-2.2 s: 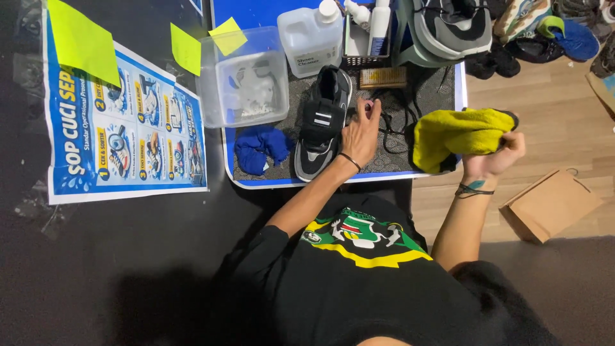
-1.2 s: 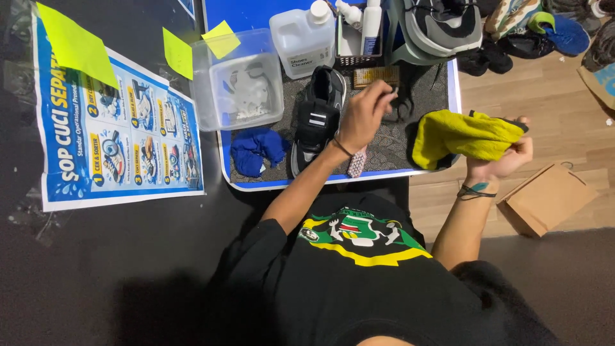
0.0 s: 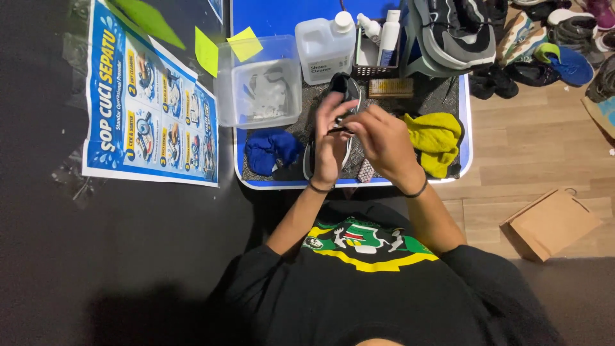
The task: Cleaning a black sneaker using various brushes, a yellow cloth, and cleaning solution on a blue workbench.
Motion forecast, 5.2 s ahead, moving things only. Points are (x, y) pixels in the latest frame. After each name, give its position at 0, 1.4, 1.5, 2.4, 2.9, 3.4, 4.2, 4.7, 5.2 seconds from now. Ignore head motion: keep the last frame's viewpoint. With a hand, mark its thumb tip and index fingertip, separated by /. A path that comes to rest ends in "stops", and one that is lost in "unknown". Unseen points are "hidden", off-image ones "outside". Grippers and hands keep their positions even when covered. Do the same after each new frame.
black shoelace: (340, 122) (269, 76) (273, 88) (285, 96) (288, 96) (289, 102) (290, 99) (291, 100) (272, 82)
left hand: (339, 127)/(336, 98) (273, 82)/(271, 74) (278, 94)/(271, 76) (291, 105)/(286, 85) (290, 99)/(287, 83) (279, 99)/(274, 94) (294, 113)/(294, 89) (290, 110)/(293, 110) (271, 75)/(273, 74)
right hand: (347, 125)/(338, 120) (398, 129)/(394, 122) stops

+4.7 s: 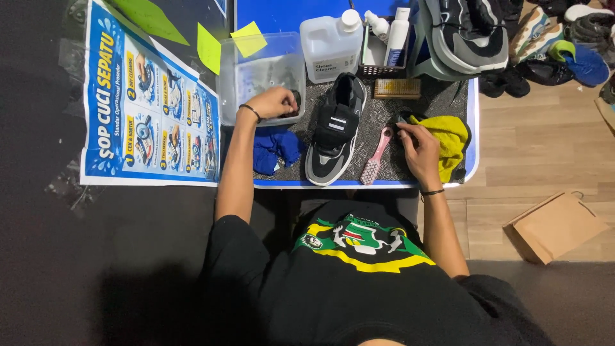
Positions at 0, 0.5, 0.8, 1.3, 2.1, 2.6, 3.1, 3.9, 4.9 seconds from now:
black shoelace: (293, 100) (274, 82) (274, 81) (287, 90) (275, 83) (268, 79) (265, 82) (259, 86) (271, 95)
left hand: (292, 109)/(296, 110) (273, 75)/(275, 73) (274, 91)/(271, 63) (280, 97)/(282, 92) (273, 88)/(271, 84) (265, 87)/(264, 74) (258, 109)/(251, 90) (240, 90)/(249, 80) (236, 65)/(255, 85)
right hand: (404, 131)/(397, 124) (402, 133)/(397, 126) (402, 132)/(396, 126) (401, 132)/(396, 126) (287, 108)/(277, 65) (270, 89)/(254, 67) unknown

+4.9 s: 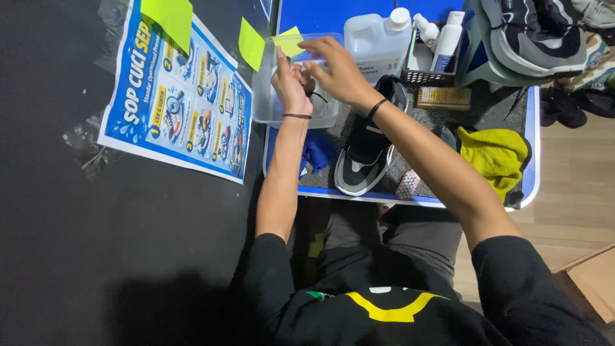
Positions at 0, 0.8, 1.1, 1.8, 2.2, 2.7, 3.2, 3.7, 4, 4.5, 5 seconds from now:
black shoelace: (309, 86) (306, 83) (307, 101) (303, 91) (293, 69) (283, 73) (280, 59) (292, 56) (299, 56) (293, 64) (305, 74)
left hand: (277, 52)/(294, 75) (286, 57)/(311, 62) (285, 54)/(288, 79) (272, 54)/(284, 78) (285, 59)/(296, 58) (266, 59)/(287, 66) (265, 41)/(276, 71) (282, 38)/(287, 68) (289, 37)/(292, 67) (282, 44)/(289, 75) (319, 60)/(306, 77)
right hand: (306, 63)/(298, 45) (307, 76)/(295, 82) (300, 77)/(296, 72) (304, 96)/(307, 96) (295, 81)/(297, 90) (292, 88)/(290, 86) (369, 111)/(359, 104) (484, 132)/(476, 125) (477, 135)/(472, 128) (515, 162)/(515, 148) (495, 164)/(499, 148)

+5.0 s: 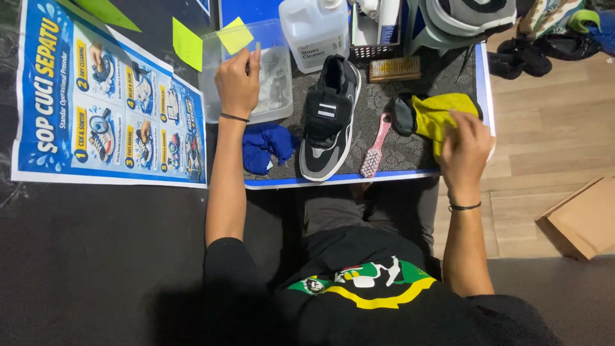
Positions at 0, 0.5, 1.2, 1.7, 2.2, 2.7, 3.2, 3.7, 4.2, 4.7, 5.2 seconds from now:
yellow and grey cloth: (440, 119) (444, 112) (468, 109) (406, 103) (353, 88) (388, 71) (403, 114) (326, 89) (337, 100) (326, 93) (328, 105)
black shoelace: (247, 67) (228, 60) (201, 52) hidden hidden hidden hidden hidden hidden (357, 98) (362, 86)
left hand: (257, 51)/(249, 71) (235, 43)/(240, 64) (206, 28)/(223, 50) (309, 57)/(322, 74) (397, 93)/(405, 97) (428, 128)/(431, 90) (353, 135)/(367, 118) (315, 85)/(347, 58) (349, 101)/(354, 80) (321, 96)/(338, 81) (324, 108)/(343, 94)
right hand: (448, 129)/(448, 113) (430, 109)/(430, 111) (569, 66)/(569, 71) (446, 81)/(440, 60) (396, 94)/(408, 59) (427, 80)/(410, 68) (443, 100)/(428, 100) (333, 112)/(324, 72) (368, 91)/(364, 85) (355, 105)/(355, 78) (367, 97)/(360, 82)

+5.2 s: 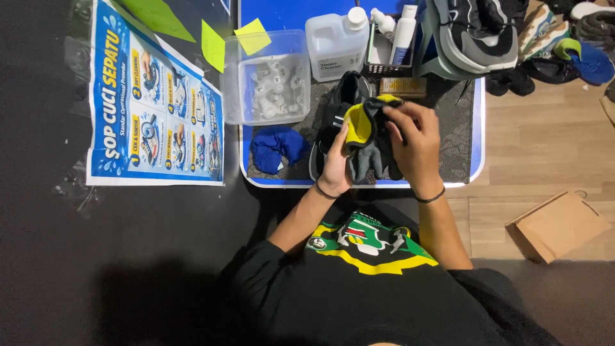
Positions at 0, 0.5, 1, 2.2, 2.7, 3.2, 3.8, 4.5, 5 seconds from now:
yellow and grey cloth: (367, 133) (360, 127) (343, 126) (354, 131) (319, 121) (363, 129) (375, 135) (381, 105) (372, 123)
black shoelace: (386, 110) (424, 109) (428, 132) (390, 139) (391, 137) (419, 139) (412, 144) (394, 144) (412, 147)
left hand: (349, 124)/(366, 113) (348, 128)/(339, 99) (329, 130)/(312, 99) (341, 108)/(350, 108) (290, 102)/(298, 101) (357, 106)/(364, 104) (371, 132)/(374, 118) (376, 119)/(369, 70) (380, 81)/(386, 86)
right hand: (391, 120)/(388, 108) (435, 114)/(431, 109) (510, 117)/(505, 105) (418, 152)/(414, 148) (491, 168)/(491, 171) unknown

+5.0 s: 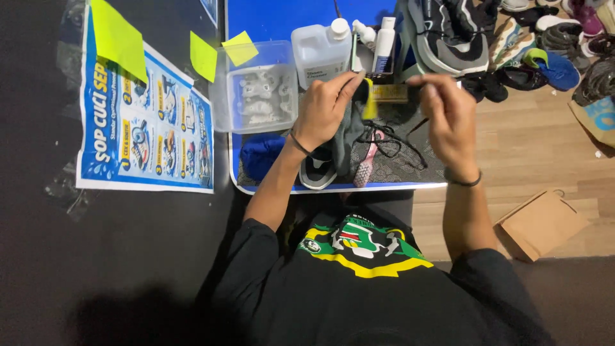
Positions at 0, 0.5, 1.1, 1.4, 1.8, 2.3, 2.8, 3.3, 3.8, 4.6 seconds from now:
yellow and grey cloth: (354, 120) (360, 134) (369, 132) (368, 139) (364, 148) (364, 149) (364, 152) (363, 151) (360, 156) (362, 157)
black shoelace: (392, 140) (391, 145) (391, 147) (372, 122) (366, 131) (386, 131) (368, 125) (380, 117) (367, 129) (368, 128)
left hand: (359, 80)/(365, 85) (359, 90)/(385, 86) (368, 125)/(381, 99) (369, 125)/(373, 117) (362, 133)/(366, 138) (364, 142)/(361, 152) (363, 149)/(360, 158) (356, 145)/(354, 150) (358, 150)/(353, 156) (361, 147)/(356, 159)
right hand: (426, 88)/(412, 80) (372, 106)/(372, 102) (375, 111)/(380, 110) (377, 119)/(371, 123) (377, 127)/(372, 129) (396, 109)/(397, 114) (383, 138)/(369, 137) (421, 68)/(413, 79) (373, 127)/(367, 131) (380, 123)/(368, 126)

